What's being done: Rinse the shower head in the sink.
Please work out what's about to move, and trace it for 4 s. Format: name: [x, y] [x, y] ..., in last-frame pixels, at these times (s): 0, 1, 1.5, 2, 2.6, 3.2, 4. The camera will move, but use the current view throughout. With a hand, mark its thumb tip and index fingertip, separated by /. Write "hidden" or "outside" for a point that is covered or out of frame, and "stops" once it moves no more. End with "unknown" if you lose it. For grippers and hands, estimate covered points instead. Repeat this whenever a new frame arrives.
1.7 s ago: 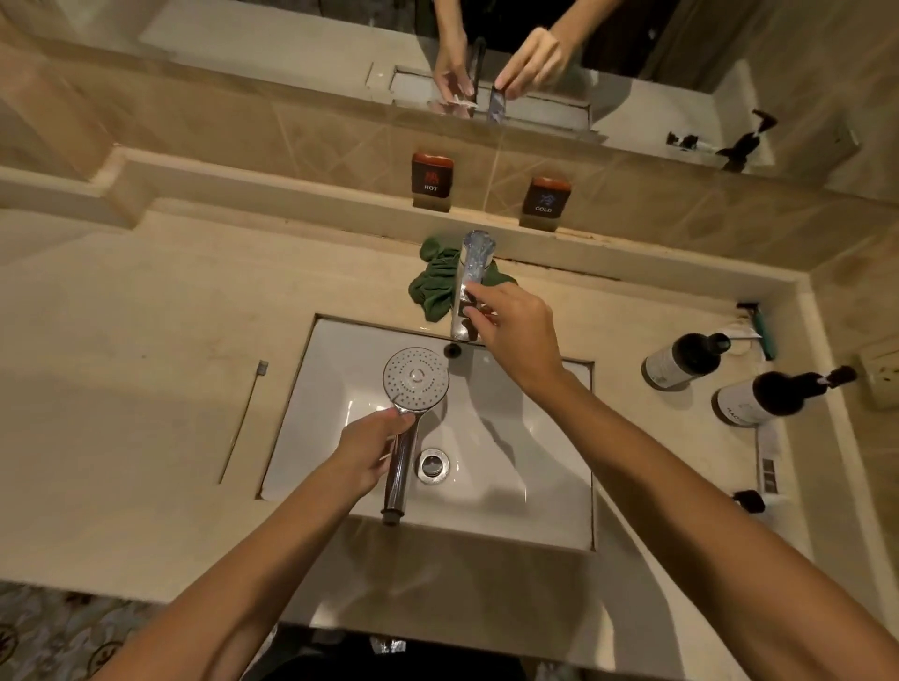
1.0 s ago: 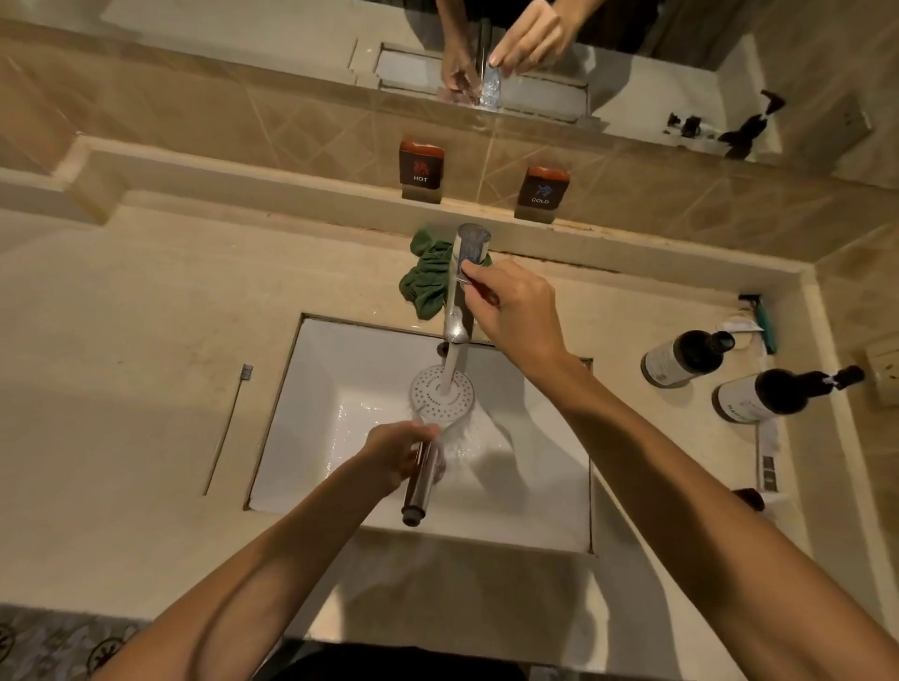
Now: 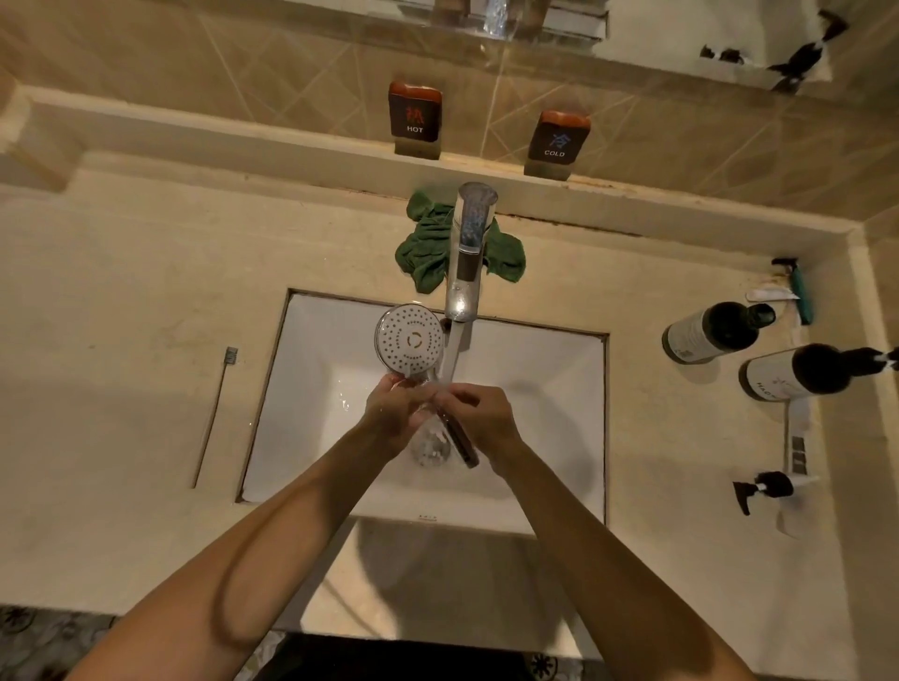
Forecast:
chrome handheld shower head: [416, 355] [388, 351] [407, 370] [437, 392] [436, 402] [441, 407] [406, 388]
left hand: [433, 394]/[424, 370] [413, 382]/[395, 356] [439, 394]/[444, 380] [452, 401]/[451, 398] [461, 419]/[459, 403] [473, 430]/[471, 416] [442, 405]/[431, 392]
right hand: [439, 389]/[435, 395] [460, 401]/[452, 407] [466, 411]/[464, 404] [489, 440]/[493, 427] [485, 438]/[489, 425] [524, 447]/[531, 435] [501, 425]/[504, 419]

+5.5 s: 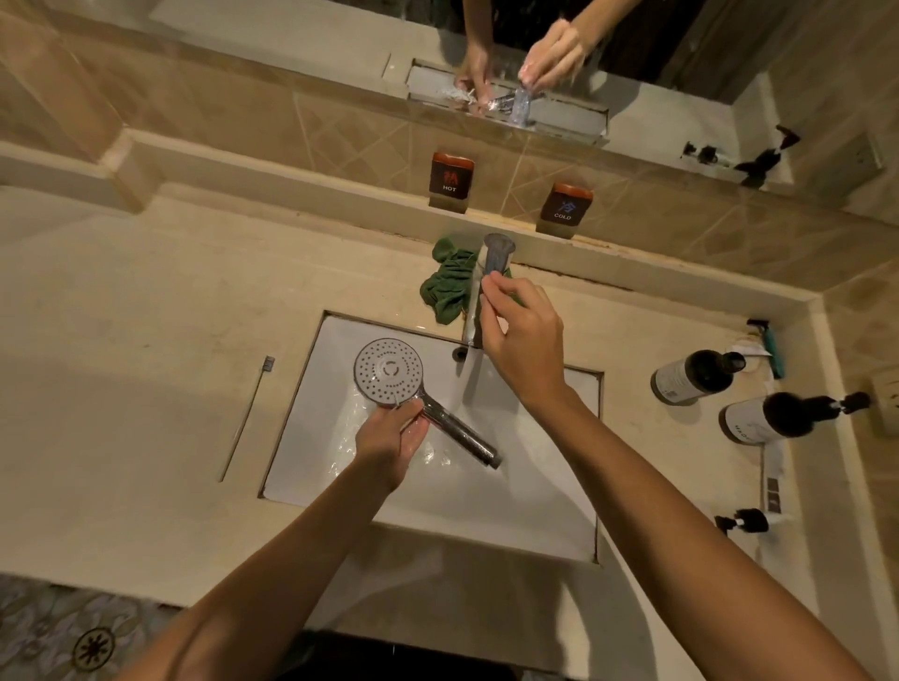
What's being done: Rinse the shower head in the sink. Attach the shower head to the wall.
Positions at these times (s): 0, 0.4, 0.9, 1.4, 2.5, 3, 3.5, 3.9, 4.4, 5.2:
chrome handheld shower head: [400, 382] [403, 387] [397, 387] [393, 389] [108, 668] outside hidden hidden hidden hidden
left hand: [421, 405]/[413, 388] [418, 410]/[414, 397] [408, 414]/[411, 399] [400, 426]/[402, 411] outside/[175, 660] outside outside unknown
right hand: [492, 301]/[491, 280] [482, 320]/[482, 299] [450, 382]/[457, 355] [404, 474]/[404, 469] outside outside outside unknown

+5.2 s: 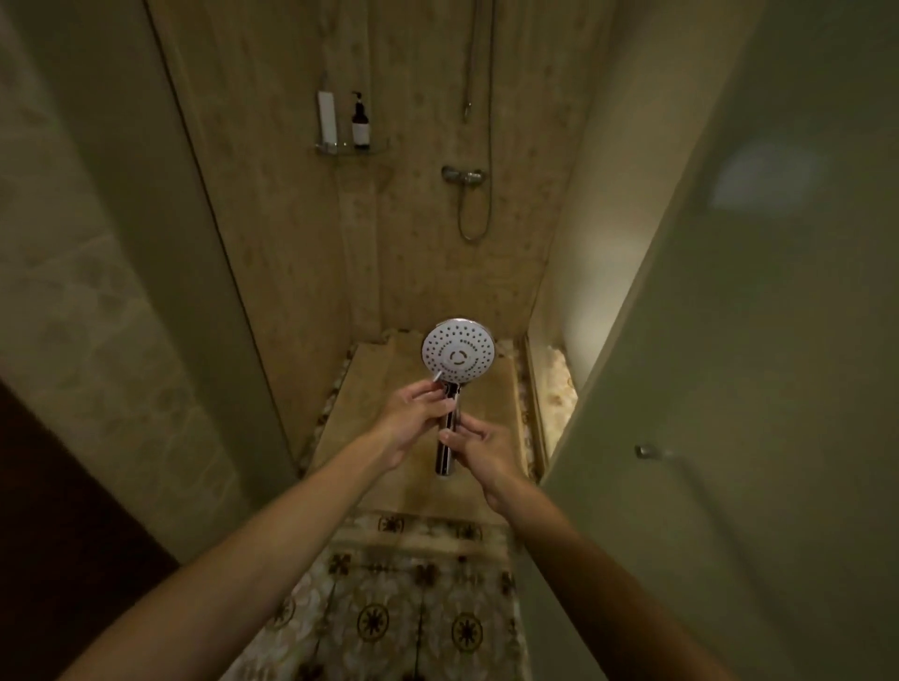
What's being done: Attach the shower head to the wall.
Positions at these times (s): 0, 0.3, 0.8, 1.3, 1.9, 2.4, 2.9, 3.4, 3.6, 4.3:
chrome handheld shower head: [455, 368] [471, 301] [462, 215] [467, 169] [494, 131] [507, 93] [513, 47] outside outside outside
flexible metal shower hose: [490, 147] [490, 147] [490, 147] [490, 147] [490, 147] [490, 147] [490, 147] [490, 147] [490, 147] [498, 16]
left hand: [453, 412]/[446, 390] [471, 333]/[462, 319] [459, 236]/[461, 232] [462, 184]/[462, 183] [487, 144]/[492, 141] [502, 106]/[503, 104] [508, 60]/[508, 56] outside outside outside
right hand: [442, 441]/[444, 415] [463, 359]/[462, 336] [462, 261]/[461, 247] [463, 202]/[457, 198] [489, 152]/[486, 149] [503, 105]/[500, 101] [511, 57]/[510, 55] outside outside outside

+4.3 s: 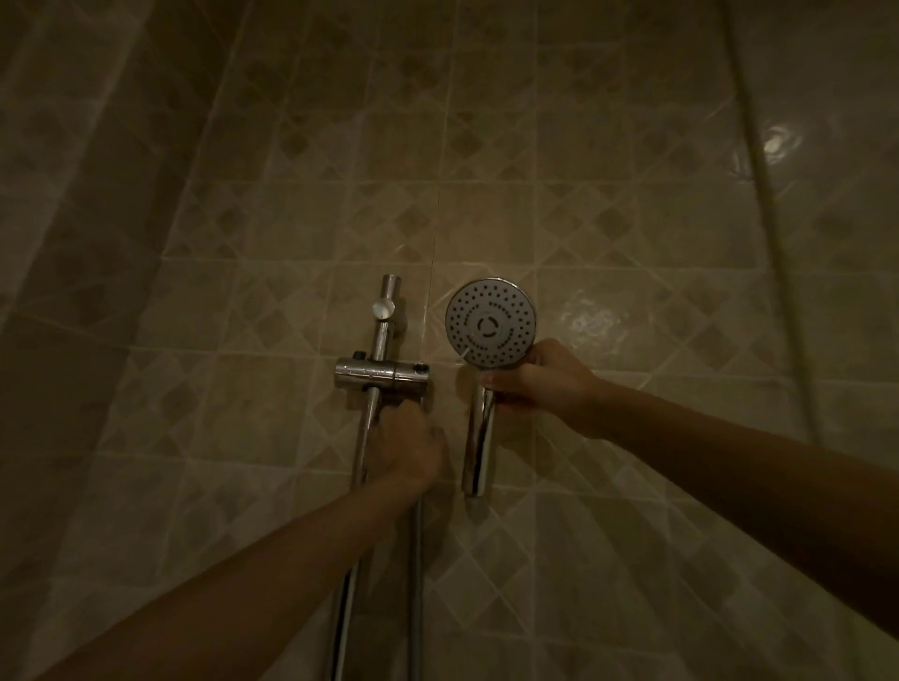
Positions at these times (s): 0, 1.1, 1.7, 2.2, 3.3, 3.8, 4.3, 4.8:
chrome handheld shower head: [489, 347] [551, 366] [558, 433] [553, 576] [482, 649] [452, 633] [443, 644] [419, 643]
flexible metal shower hose: [416, 555] [480, 528] [466, 673] outside outside outside outside outside
left hand: [434, 417]/[422, 420] [470, 376]/[474, 382] [472, 504]/[482, 507] outside outside outside outside outside
right hand: [484, 383]/[481, 375] [540, 399]/[536, 397] [543, 468]/[538, 472] [529, 614]/[528, 640] outside outside/[420, 660] outside outside

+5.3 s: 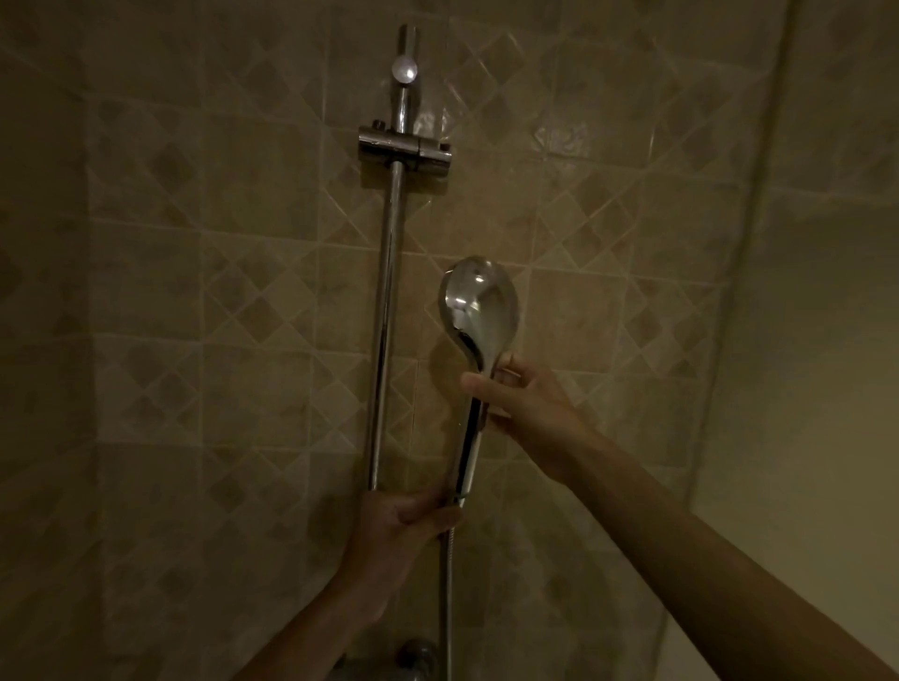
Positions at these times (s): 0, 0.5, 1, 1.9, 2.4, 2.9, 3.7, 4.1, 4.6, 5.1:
chrome handheld shower head: [482, 340] [499, 326] [504, 318] [477, 312] [515, 314] [501, 315] [539, 313] [512, 307] [513, 322] [539, 325]
left hand: [462, 517]/[462, 493] [463, 500]/[464, 479] [464, 487]/[470, 467] [456, 476]/[463, 461] [455, 481]/[460, 462] [466, 487]/[469, 472] [471, 487]/[481, 471] [467, 487]/[474, 469] [468, 495]/[464, 466] [468, 497]/[462, 467]
right hand: [461, 381]/[465, 376] [459, 391]/[463, 376] [475, 408]/[469, 385] [440, 420]/[449, 410] [462, 418]/[463, 397] [444, 412]/[462, 386] [472, 425]/[467, 401] [479, 420]/[469, 395] [489, 400]/[480, 379] [476, 403]/[471, 375]

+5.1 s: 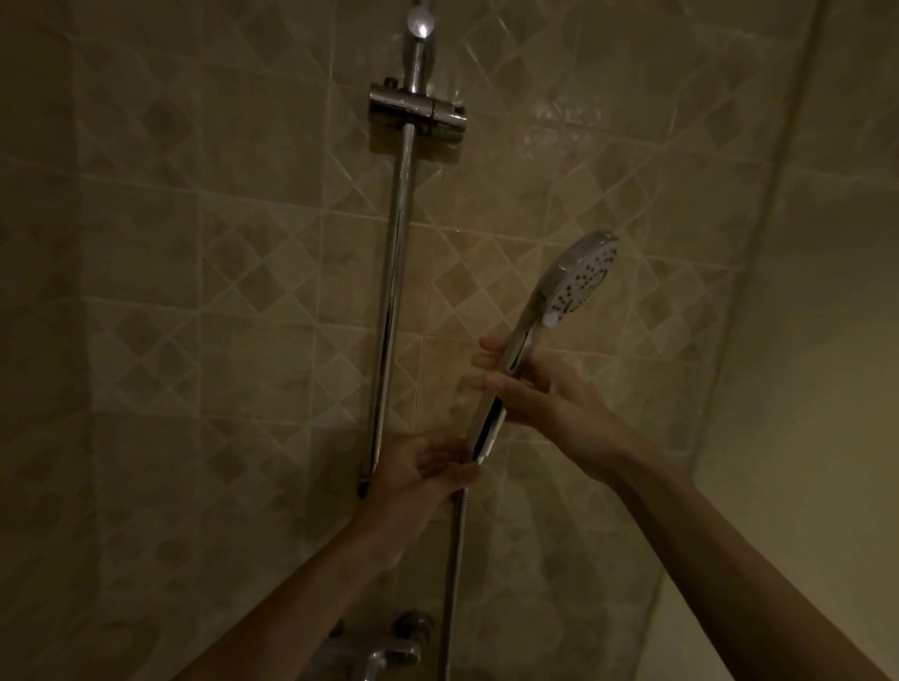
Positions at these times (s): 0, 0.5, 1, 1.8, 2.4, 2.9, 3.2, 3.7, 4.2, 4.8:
chrome handheld shower head: [556, 300] [533, 299] [546, 306] [559, 359] [537, 539] [538, 673] outside outside outside outside
flexible metal shower hose: [452, 576] [463, 574] [450, 579] [448, 618] outside outside outside outside outside outside
chrome shower mixer lever: [372, 666] [372, 666] [372, 666] [372, 666] [372, 666] [372, 666] [372, 666] outside outside outside
left hand: [477, 474]/[471, 444] [482, 477]/[479, 449] [488, 463]/[482, 444] [487, 505]/[491, 508] outside/[488, 662] outside outside outside outside outside
right hand: [489, 378]/[482, 350] [503, 394]/[482, 360] [498, 388]/[491, 376] [519, 411]/[513, 411] [514, 574]/[507, 564] outside outside outside outside outside

